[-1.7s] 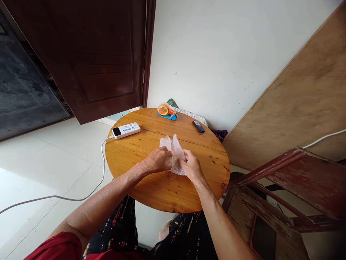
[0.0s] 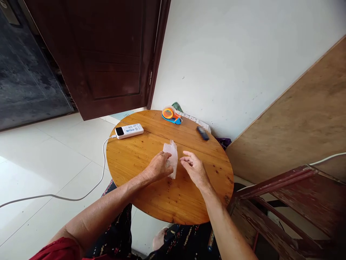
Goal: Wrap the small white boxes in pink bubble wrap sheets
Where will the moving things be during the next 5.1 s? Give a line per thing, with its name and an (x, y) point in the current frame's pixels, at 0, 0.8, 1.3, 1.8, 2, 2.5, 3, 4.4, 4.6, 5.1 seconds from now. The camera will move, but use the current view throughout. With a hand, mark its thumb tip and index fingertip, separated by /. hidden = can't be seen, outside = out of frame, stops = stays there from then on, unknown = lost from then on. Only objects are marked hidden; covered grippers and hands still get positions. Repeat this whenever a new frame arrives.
pink bubble wrap sheet: (171, 158) (172, 158) (172, 156) (172, 156) (173, 155) (174, 159) (172, 172) (170, 163) stops
left hand: (169, 168)/(171, 157) (170, 170)/(174, 163) (169, 170)/(175, 164) (168, 168)/(175, 163) (168, 169)/(174, 162) (168, 167)/(167, 157) (172, 167)/(169, 164) (171, 167)/(172, 157) (172, 166)/(170, 149) (173, 164)/(169, 148)
right hand: (182, 160)/(182, 152) (178, 153)/(180, 149) (173, 148)/(175, 150) (174, 146)/(174, 146) (175, 145)/(176, 146) (178, 156)/(180, 158) (174, 176)/(169, 172) (172, 157)/(171, 159) (173, 153)/(170, 154) (172, 155)/(168, 156)

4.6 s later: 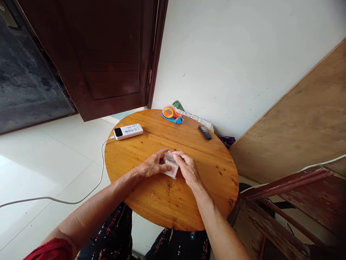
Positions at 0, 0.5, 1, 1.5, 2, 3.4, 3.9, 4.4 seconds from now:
pink bubble wrap sheet: (171, 165) (171, 167) (171, 168) (169, 165) (171, 165) (168, 169) (167, 169) (165, 169)
left hand: (172, 169)/(170, 151) (173, 167)/(169, 150) (172, 163)/(170, 151) (171, 161)/(169, 153) (170, 164)/(171, 151) (165, 159)/(168, 149) (158, 155)/(161, 148) (154, 154)/(157, 151)
right hand: (173, 156)/(170, 157) (172, 158)/(168, 158) (175, 160)/(170, 161) (172, 169)/(169, 161) (174, 169)/(170, 164) (171, 173)/(170, 168) (170, 174)/(172, 165) (169, 174)/(166, 165)

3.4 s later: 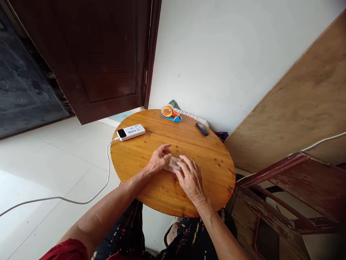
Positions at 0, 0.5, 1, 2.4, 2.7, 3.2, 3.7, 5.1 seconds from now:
small white box with red print: (174, 163) (174, 164) (173, 165) (174, 165) (175, 165) (178, 172) (178, 169) (174, 168)
left hand: (169, 155)/(171, 145) (163, 151)/(164, 145) (159, 151)/(161, 148) (170, 163)/(172, 151) (175, 166)/(173, 148) (178, 168)/(177, 151) (173, 161)/(174, 149) (168, 158)/(168, 145)
right hand: (176, 167)/(175, 163) (176, 169)/(177, 160) (175, 168)/(171, 160) (180, 165)/(177, 163) (185, 151)/(182, 153) (185, 136)/(182, 139) (185, 147)/(185, 154) (178, 157)/(178, 154)

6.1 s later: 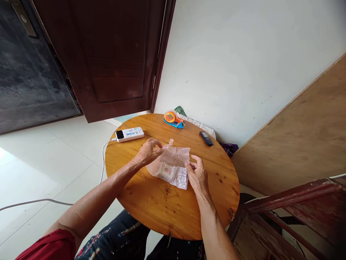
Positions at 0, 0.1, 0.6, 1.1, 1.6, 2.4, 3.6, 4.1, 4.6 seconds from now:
pink bubble wrap sheet: (170, 166) (169, 166) (170, 163) (173, 165) (163, 176) (165, 177) (163, 172) (163, 175) (165, 174)
small white box with red print: (167, 171) (167, 171) (167, 171) (167, 171) (167, 171) (167, 171) (167, 171) (167, 171) (203, 177)
left hand: (161, 150)/(161, 149) (163, 152)/(164, 153) (156, 148)/(159, 144) (167, 159)/(169, 160) unknown
right hand: (186, 162)/(189, 156) (186, 163)/(187, 158) (186, 159)/(183, 160) (187, 161)/(182, 159) (187, 161)/(181, 160) (186, 160)/(181, 155) (171, 173)/(167, 168) (185, 178)/(179, 170) (197, 179)/(194, 167)

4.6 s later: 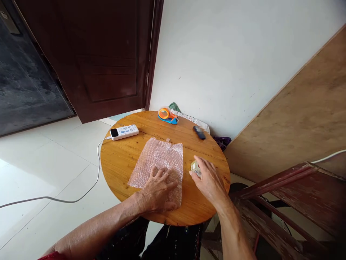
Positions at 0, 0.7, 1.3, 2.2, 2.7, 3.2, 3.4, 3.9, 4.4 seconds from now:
pink bubble wrap sheet: (158, 170) (158, 170) (158, 170) (158, 170) (161, 165) (163, 160) (165, 157) (165, 153) (168, 160)
small white box with red print: (196, 168) (169, 161) (165, 164) (164, 163) (163, 163) (162, 163) (164, 162) (164, 162) (165, 167)
left hand: (177, 209)/(179, 185) (180, 213)/(179, 184) (156, 184)/(155, 179) (147, 186)/(151, 183) (149, 182)/(148, 186) (150, 173)/(152, 174) (154, 162)/(156, 163) (160, 162)/(159, 159) (161, 165)/(159, 166)
right hand: (191, 170)/(188, 159) (166, 163)/(169, 158) (164, 169)/(165, 157) (166, 170)/(167, 153) (166, 169)/(166, 156) (169, 168)/(169, 154) (172, 171)/(172, 156) (172, 165)/(173, 170) (170, 167)/(171, 170)

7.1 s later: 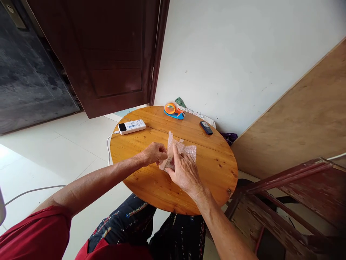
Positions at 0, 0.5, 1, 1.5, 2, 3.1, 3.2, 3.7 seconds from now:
pink bubble wrap sheet: (176, 153) (180, 155) (182, 162) (180, 162) (181, 163) (177, 157) stops
left hand: (165, 157)/(165, 156) (169, 164)/(173, 164) (173, 164)/(174, 165) (174, 166)/(175, 163) (174, 166)/(175, 162) (178, 166)/(176, 163) (175, 166)/(178, 160) (171, 165)/(181, 154)
right hand: (169, 165)/(172, 143) (178, 170)/(177, 150) (187, 169)/(198, 161) (186, 166)/(192, 157) (186, 164)/(193, 158) (179, 159)/(184, 152) (179, 161)/(183, 151) (176, 167)/(181, 151)

